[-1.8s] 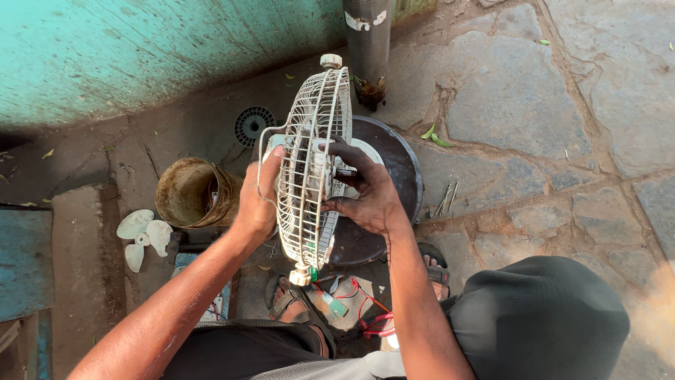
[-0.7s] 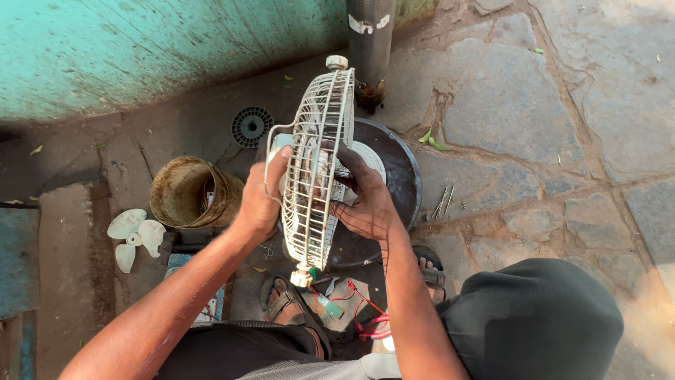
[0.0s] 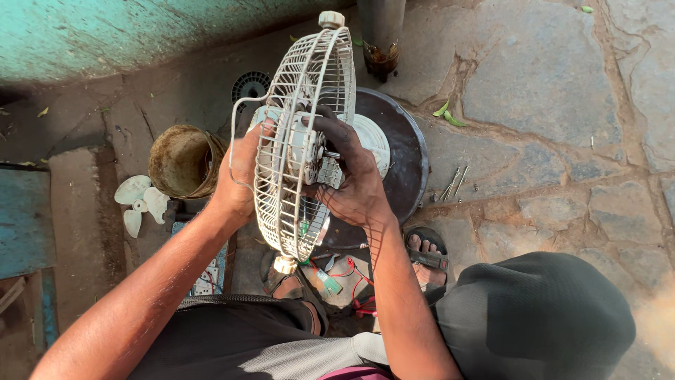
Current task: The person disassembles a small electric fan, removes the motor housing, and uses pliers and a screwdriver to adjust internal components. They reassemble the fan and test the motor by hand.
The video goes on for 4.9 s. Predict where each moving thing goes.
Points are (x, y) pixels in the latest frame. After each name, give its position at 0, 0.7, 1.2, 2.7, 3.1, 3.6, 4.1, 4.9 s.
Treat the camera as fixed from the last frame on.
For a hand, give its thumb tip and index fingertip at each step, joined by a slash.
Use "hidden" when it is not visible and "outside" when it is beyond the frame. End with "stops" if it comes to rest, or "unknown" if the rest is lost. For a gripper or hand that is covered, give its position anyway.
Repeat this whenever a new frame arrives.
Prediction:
white table fan with wire guard: (301, 146) (314, 147) (346, 142) (293, 150) (299, 158) stops
long metal bolt: (461, 179) (461, 179) (461, 179) (461, 179) (461, 179) (461, 179) (462, 180) (257, 233)
left hand: (262, 122)/(296, 130) (249, 122)/(287, 111) (283, 139)/(306, 139) (251, 155)/(263, 166) (208, 129)/(230, 127) (216, 152)/(243, 147) (207, 143)/(233, 139) (202, 268)/(200, 239)
right hand: (295, 194)/(311, 124) (356, 145)/(341, 129) (409, 137)/(394, 120) (303, 184)/(315, 134) (428, 136)/(430, 111) (450, 188)/(464, 196) (451, 178)/(470, 189) (266, 286)/(241, 279)

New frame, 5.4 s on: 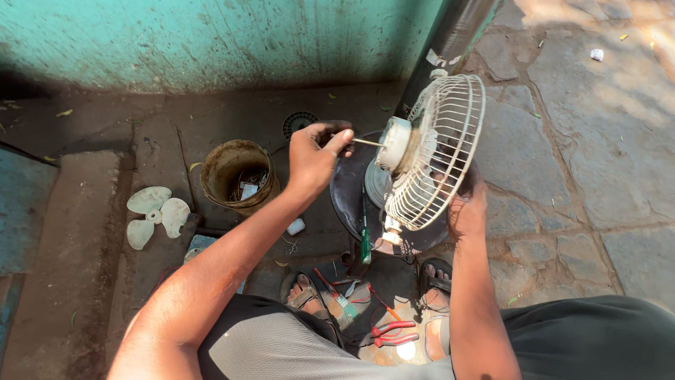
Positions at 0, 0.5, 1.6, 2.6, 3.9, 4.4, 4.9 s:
white table fan with wire guard: (424, 151) (437, 152) (441, 153) (409, 153) (417, 151) stops
long metal bolt: (458, 224) (458, 224) (458, 224) (458, 224) (458, 224) (458, 224) (526, 197)
left hand: (348, 131)/(349, 126) (353, 136)/(355, 131) (366, 140)/(368, 136) (357, 152)/(355, 150) (349, 157)/(347, 154) (345, 165)/(343, 158) (360, 144)/(360, 139)
right hand: (457, 171)/(457, 156) (436, 170)/(437, 165) (446, 164)/(444, 160) (404, 178)/(419, 151) (499, 175)/(510, 168) (458, 220)/(468, 231) (533, 189)/(526, 192)

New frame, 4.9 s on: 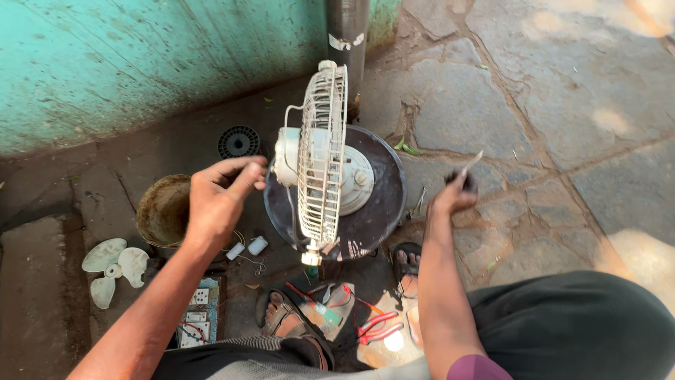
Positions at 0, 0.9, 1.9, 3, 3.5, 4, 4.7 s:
white table fan with wire guard: (319, 160) (345, 151) (380, 167) (283, 178) (274, 184) (280, 183) (289, 171)
long metal bolt: (472, 163) (249, 144) (295, 148) hidden hidden hidden hidden
left hand: (257, 165)/(260, 157) (227, 138)/(229, 132) (286, 152)/(290, 146) (265, 159)/(267, 150) (212, 154)/(236, 154) (255, 170)/(250, 159) (235, 136)/(273, 145)
right hand: (475, 154)/(469, 158) (379, 151)/(384, 140) (407, 153)/(402, 151) (323, 166)/(317, 155) (322, 166)/(315, 155) (322, 165)/(317, 154) (440, 184)/(446, 184)

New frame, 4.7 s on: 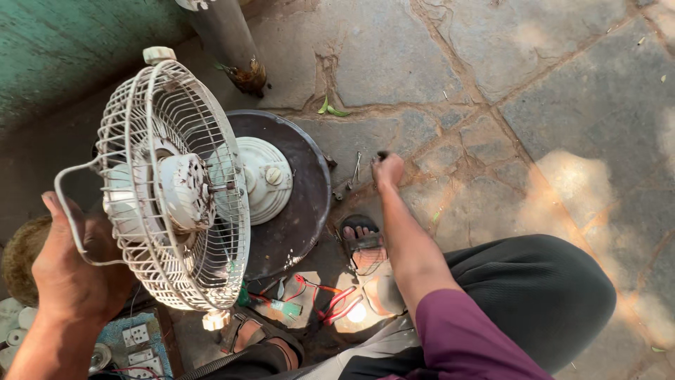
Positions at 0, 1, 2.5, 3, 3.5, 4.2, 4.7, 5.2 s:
white table fan with wire guard: (177, 192) (192, 181) (200, 179) (199, 179) (198, 179) (186, 183) (181, 181) (192, 180)
left hand: (44, 194)/(135, 173) (106, 182)/(181, 176) (149, 178)/(176, 185) (145, 176)/(171, 187) (145, 178)/(171, 189) (145, 183)/(181, 190) (141, 185)/(180, 188) (147, 183)/(191, 186)
right hand: (374, 146)/(380, 144) (229, 158)/(226, 146) (254, 173)/(230, 158) (251, 180)/(227, 155) (250, 179)/(220, 153) (211, 149)/(218, 158) (209, 146)/(214, 159) (222, 145)/(219, 160)

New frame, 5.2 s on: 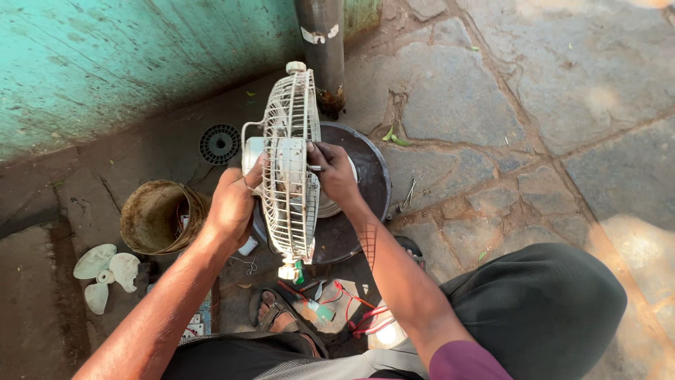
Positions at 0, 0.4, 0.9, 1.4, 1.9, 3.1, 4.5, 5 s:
left hand: (262, 158)/(286, 169) (266, 153)/(287, 165) (260, 156)/(284, 165) (239, 173)/(239, 176) (250, 187)/(240, 181) (259, 181)/(248, 181) unknown
right hand: (313, 145)/(306, 157) (317, 157)/(327, 172) (314, 156)/(319, 168) (433, 157)/(433, 159) (435, 164)/(441, 177) (326, 176)/(330, 176) unknown

